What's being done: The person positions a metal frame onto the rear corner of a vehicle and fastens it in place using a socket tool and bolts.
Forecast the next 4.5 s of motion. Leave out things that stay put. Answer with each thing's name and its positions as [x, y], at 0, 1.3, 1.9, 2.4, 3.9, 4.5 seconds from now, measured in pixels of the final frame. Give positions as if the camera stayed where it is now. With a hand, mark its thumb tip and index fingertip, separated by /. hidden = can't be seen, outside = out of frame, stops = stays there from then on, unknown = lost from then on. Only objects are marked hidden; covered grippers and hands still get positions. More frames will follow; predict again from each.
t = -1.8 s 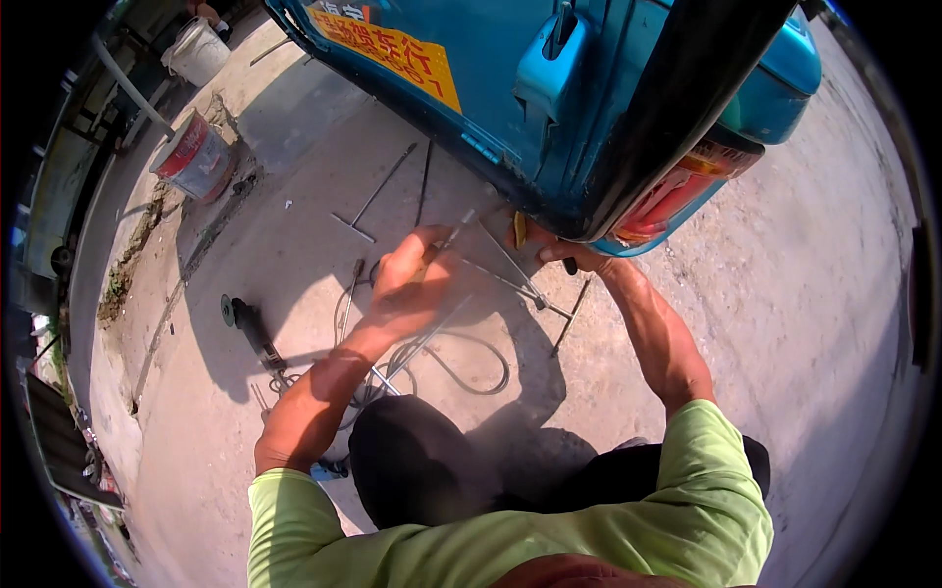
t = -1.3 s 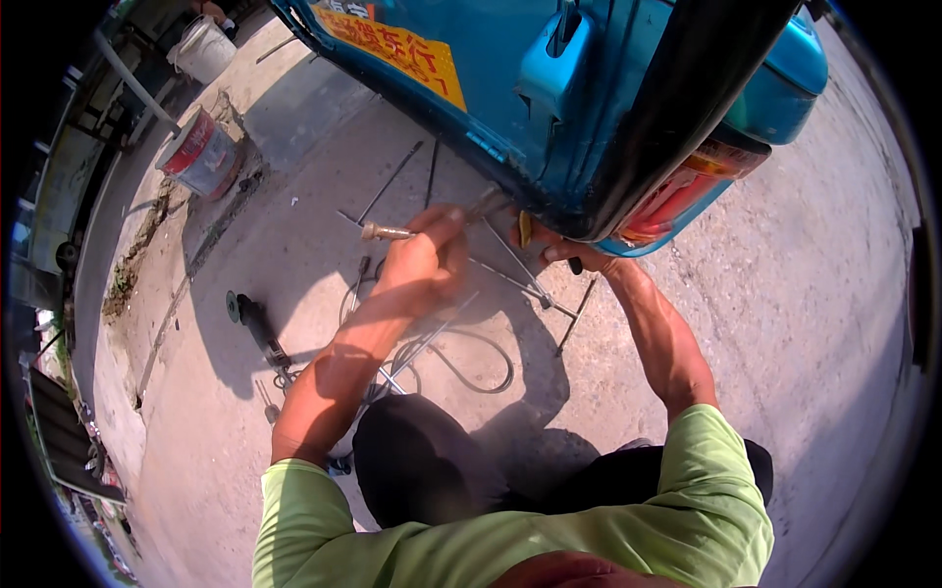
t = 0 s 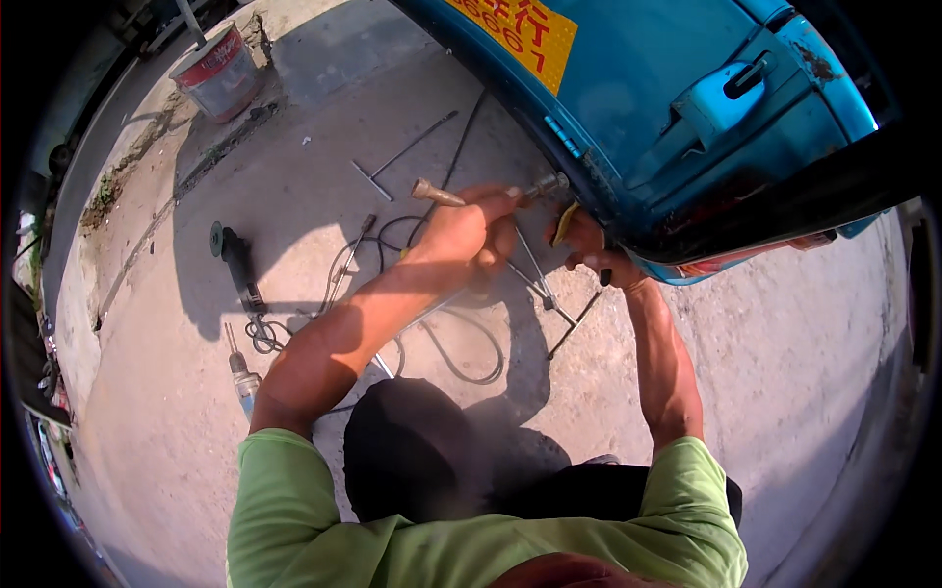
Y-shaped metal socket wrench: [464, 203] [507, 213] [457, 204] [467, 207] stops
left hand: [506, 192]/[525, 209] [527, 215]/[532, 202] [505, 192]/[517, 207] [514, 193]/[541, 213] [500, 191]/[527, 209] [519, 196]/[523, 203]

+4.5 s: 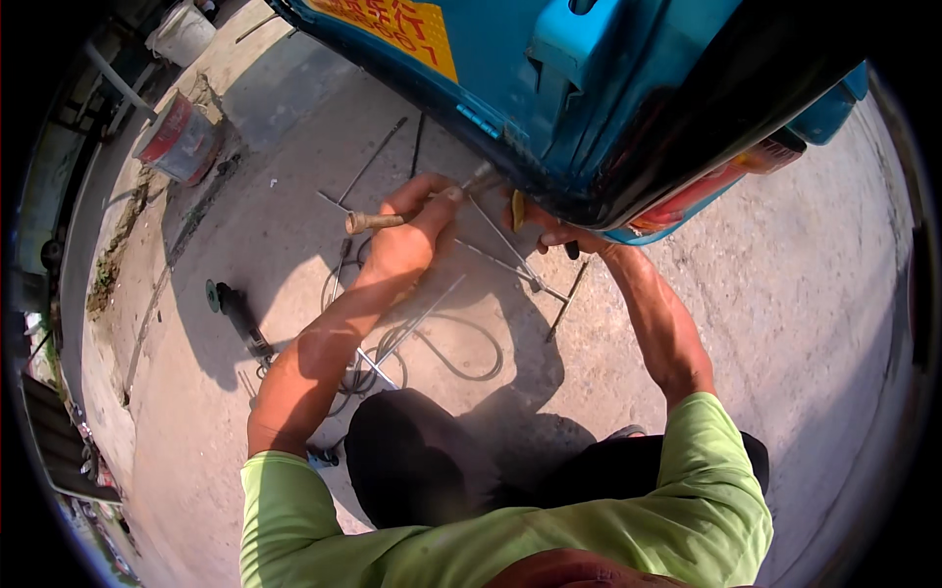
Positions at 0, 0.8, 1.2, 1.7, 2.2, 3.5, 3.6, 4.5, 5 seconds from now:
Y-shaped metal socket wrench: [409, 218] [399, 239] [404, 216] [409, 216] [428, 221] [422, 233] [442, 222] [399, 212] [407, 217]
left hand: [455, 193]/[462, 198] [433, 219]/[436, 216] [433, 190]/[461, 204] [437, 185]/[477, 196] [442, 210]/[456, 183] [466, 201]/[465, 203] [467, 212]/[459, 197] [439, 188]/[457, 197] [460, 198]/[464, 198]

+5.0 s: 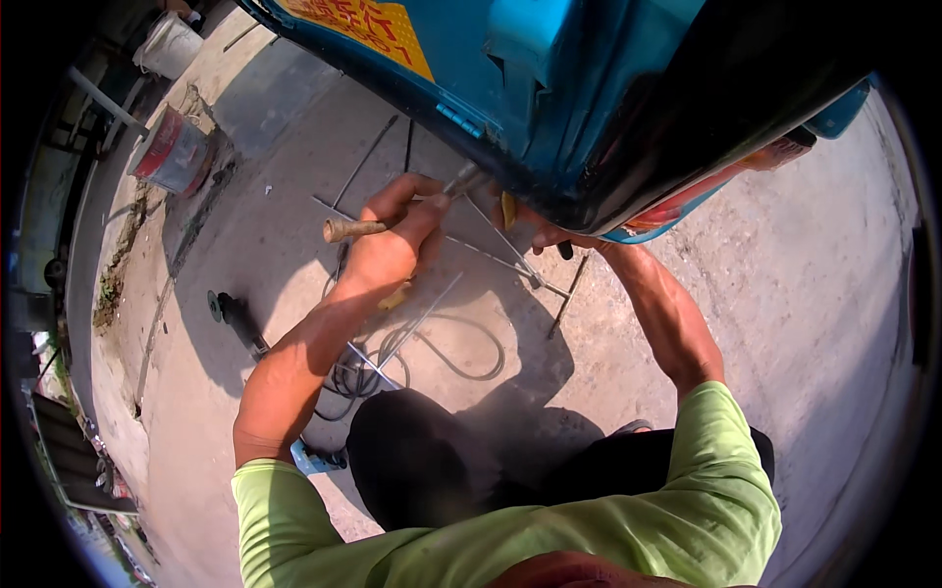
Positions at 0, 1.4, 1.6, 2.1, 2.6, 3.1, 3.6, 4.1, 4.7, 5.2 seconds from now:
Y-shaped metal socket wrench: [389, 223] [358, 242] [372, 240] [388, 273] [338, 265] [368, 243] [355, 231] [360, 224] [369, 259] [333, 303]
yellow and black handled pliers: [509, 210] [499, 214] [501, 212] [501, 216] [496, 221] [494, 213] [495, 209] [495, 210] [484, 217] [491, 225]
left hand: [442, 201]/[446, 200] [422, 187]/[453, 201] [446, 201]/[450, 201] [435, 213]/[436, 193] [419, 197]/[434, 205] [420, 189]/[458, 196] [428, 193]/[460, 199] [439, 200]/[443, 201] [440, 212]/[442, 194] [415, 215]/[421, 216]
right hand: [530, 250]/[502, 183] [530, 239]/[496, 187] [533, 244]/[494, 190] [528, 240]/[498, 190] [526, 233]/[495, 187] [527, 239]/[496, 184] [527, 239]/[494, 187] [530, 241]/[493, 187] [532, 245]/[491, 187] [533, 242]/[488, 197]

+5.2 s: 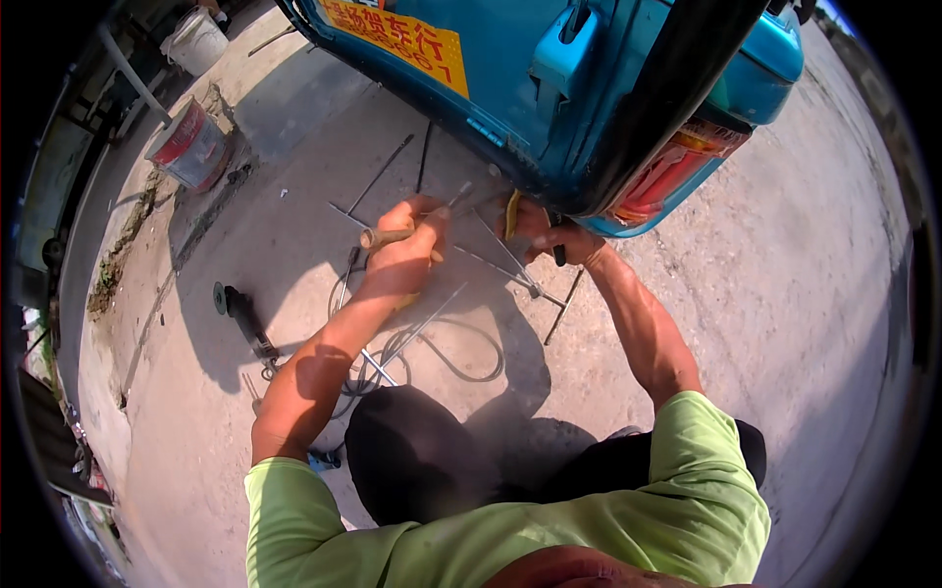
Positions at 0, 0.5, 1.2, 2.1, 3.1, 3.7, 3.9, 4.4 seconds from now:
Y-shaped metal socket wrench: [411, 231] [414, 195] [443, 187] [423, 214] [449, 351] [480, 338] stops
yellow and black handled pliers: [512, 216] [515, 210] [516, 204] [492, 212] [529, 320] [546, 332] stops
left hand: [443, 212]/[446, 216] [442, 189]/[468, 202] [447, 189]/[483, 198] [468, 215]/[466, 204] [471, 349]/[467, 358] [418, 317]/[416, 311] [365, 227]/[369, 226] outside
right hand: [541, 244]/[503, 206] [542, 243]/[507, 200] [540, 254]/[507, 201] [539, 248]/[506, 198] [528, 307]/[518, 294] [562, 166]/[548, 147] [537, 164]/[527, 139] [532, 166]/[532, 125]

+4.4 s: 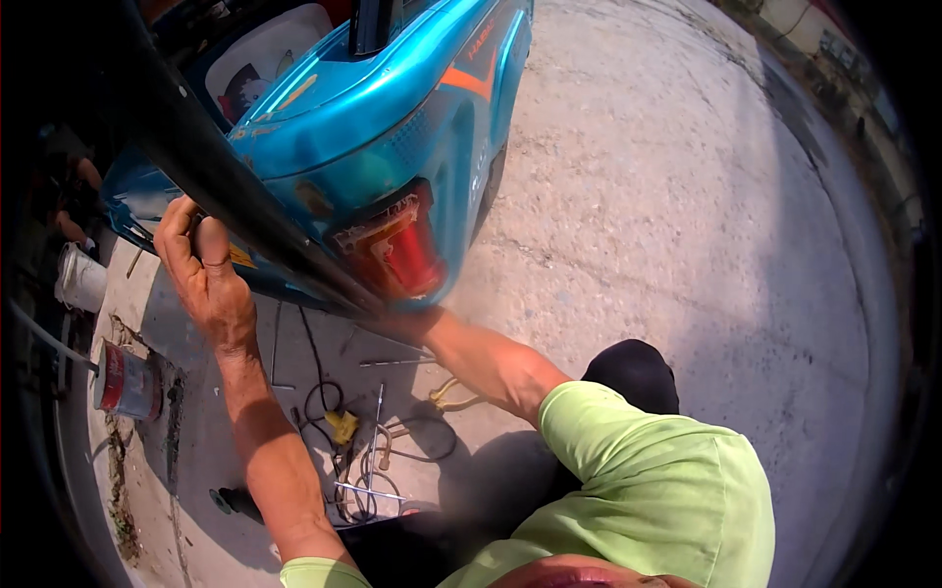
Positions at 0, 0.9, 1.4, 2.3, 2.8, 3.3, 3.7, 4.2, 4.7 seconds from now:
left hand: [210, 225]/[203, 194] [239, 227]/[211, 193] stops
right hand: [346, 288]/[332, 253] [349, 294]/[332, 260] [372, 270]/[336, 262] [336, 309]/[335, 252] [341, 298]/[331, 263] [364, 270]/[339, 261] [369, 279]/[339, 263] [367, 272]/[337, 267] [353, 295]/[335, 264]

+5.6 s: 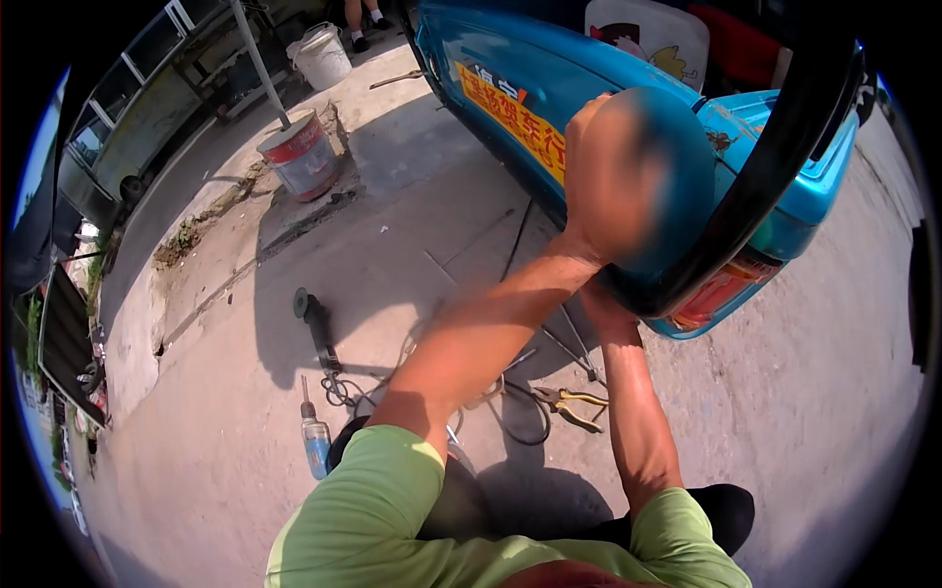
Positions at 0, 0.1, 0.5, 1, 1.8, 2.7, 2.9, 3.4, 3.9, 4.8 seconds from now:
left hand: [665, 165]/[648, 109] [667, 166]/[651, 109] [670, 166]/[655, 108] outside [496, 11]/outside [583, 27]/outside outside outside outside [120, 152]/[185, 159]
right hand: [608, 254]/[600, 222] [645, 252]/[609, 224] [635, 255]/[608, 229] [609, 259]/[591, 238] [632, 252]/[608, 232] [598, 254]/[595, 235] [602, 259]/[597, 239] [638, 252]/[615, 233] [632, 253]/[607, 235] [588, 257]/[597, 232]

